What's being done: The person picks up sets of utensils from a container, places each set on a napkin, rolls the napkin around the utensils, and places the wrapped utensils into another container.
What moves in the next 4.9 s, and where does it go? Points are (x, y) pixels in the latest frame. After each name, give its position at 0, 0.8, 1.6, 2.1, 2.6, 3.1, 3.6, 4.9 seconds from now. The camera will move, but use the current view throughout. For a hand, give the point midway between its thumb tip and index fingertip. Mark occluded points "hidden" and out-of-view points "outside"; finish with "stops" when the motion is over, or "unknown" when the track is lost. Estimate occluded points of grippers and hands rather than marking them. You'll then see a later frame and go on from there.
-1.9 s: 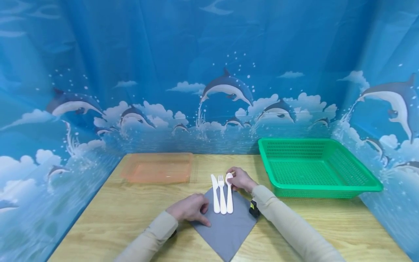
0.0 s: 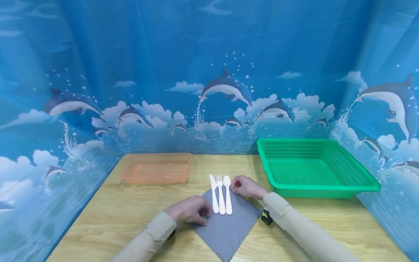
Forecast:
gray cloth napkin: (223, 222) (223, 222) (222, 220) (220, 208) (220, 203) (220, 202) (220, 201) (226, 203)
left hand: (206, 223) (204, 234) (203, 224) (205, 210) (204, 201) (206, 198) (207, 198) (228, 200)
right hand: (233, 191) (239, 216) (231, 223) (238, 215) (239, 204) (233, 199) stops

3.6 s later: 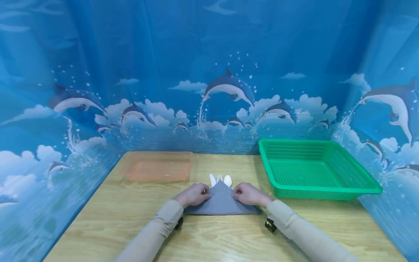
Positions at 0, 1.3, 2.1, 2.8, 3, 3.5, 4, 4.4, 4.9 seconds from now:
left hand: (208, 197) (229, 200) stops
right hand: (233, 198) (233, 196) (232, 206) (232, 202) (233, 202) (231, 202) (229, 193) (228, 190) (228, 196)

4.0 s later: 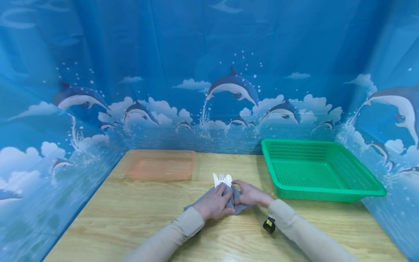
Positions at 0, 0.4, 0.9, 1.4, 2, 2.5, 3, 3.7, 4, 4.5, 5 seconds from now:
gray cloth napkin: (229, 201) (229, 201) (227, 201) (224, 200) (223, 202) (223, 202) (221, 202) (219, 204) (217, 204) (211, 200) (210, 199)
left hand: (233, 200) (233, 201) (233, 202) (222, 203) (217, 208) (214, 207) (212, 208) (209, 208) (208, 210) (206, 207) (207, 205)
right hand: (231, 193) (231, 190) (230, 196) (224, 195) (219, 193) (218, 193) (216, 195) (216, 197) (217, 201) (213, 208) (213, 208)

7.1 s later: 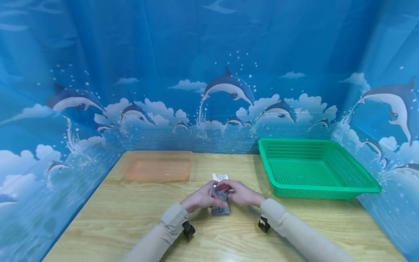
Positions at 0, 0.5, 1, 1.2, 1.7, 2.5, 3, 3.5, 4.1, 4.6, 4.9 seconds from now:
gray cloth napkin: (221, 199) (223, 198) (222, 198) (221, 198) (223, 198) (222, 194) (221, 187) (222, 186) stops
white plastic spoon: (225, 178) (225, 178) (225, 178) (225, 178) (225, 181) (225, 176) (222, 167) (221, 166) (221, 163) (222, 165) (220, 162)
white plastic fork: (220, 178) (220, 178) (220, 178) (220, 178) (221, 179) (221, 173) (217, 165) (216, 164) (215, 162) (215, 163) (213, 160)
white plastic knife: (215, 177) (215, 177) (215, 177) (215, 177) (217, 177) (215, 171) (212, 166) (212, 165) (211, 162) (211, 163) (208, 160)
right hand: (221, 192) (227, 205) (229, 208) (229, 209) (230, 210) (229, 205) (228, 196) (231, 195) (231, 200) (232, 200) (233, 195)

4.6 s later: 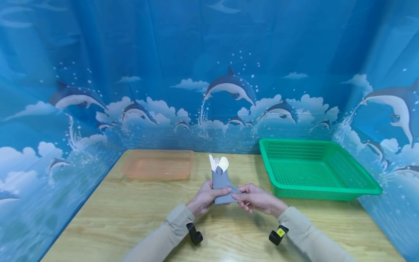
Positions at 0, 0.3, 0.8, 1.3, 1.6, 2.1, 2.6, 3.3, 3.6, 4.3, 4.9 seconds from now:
gray cloth napkin: (222, 186) (221, 183) (222, 183) (220, 183) (220, 184) (222, 184) (222, 183) (223, 179) stops
white plastic spoon: (224, 164) (221, 161) (222, 160) (219, 161) (216, 162) (219, 164) (221, 164) (227, 156) (227, 155) stops
white plastic fork: (217, 162) (215, 159) (215, 158) (212, 159) (209, 162) (211, 163) (213, 162) (220, 154) (221, 152) stops
white plastic knife: (213, 162) (210, 160) (210, 160) (207, 160) (205, 163) (207, 164) (208, 162) (215, 152) stops
left hand: (228, 186) (227, 183) (225, 177) (222, 176) (222, 176) (224, 177) (224, 178) (227, 176) (229, 178) stops
right hand: (233, 199) (234, 195) (233, 192) (229, 191) (227, 190) (228, 190) (226, 187) (225, 187) (226, 186) (229, 175) (229, 166)

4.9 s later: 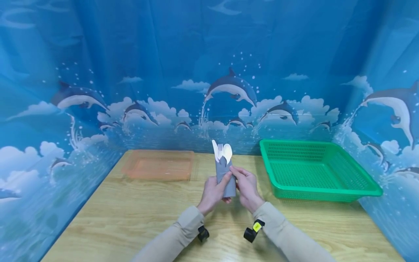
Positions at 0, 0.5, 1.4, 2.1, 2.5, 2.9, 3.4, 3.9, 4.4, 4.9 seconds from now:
white plastic fork: (221, 151) (220, 151) (217, 150) (213, 149) (215, 149) (214, 148) (214, 148) (212, 149) (221, 151) (227, 151)
right hand: (230, 166) (229, 163) (228, 164) (227, 167) (229, 168) (229, 171) (230, 176) (227, 177) (224, 184) (229, 184)

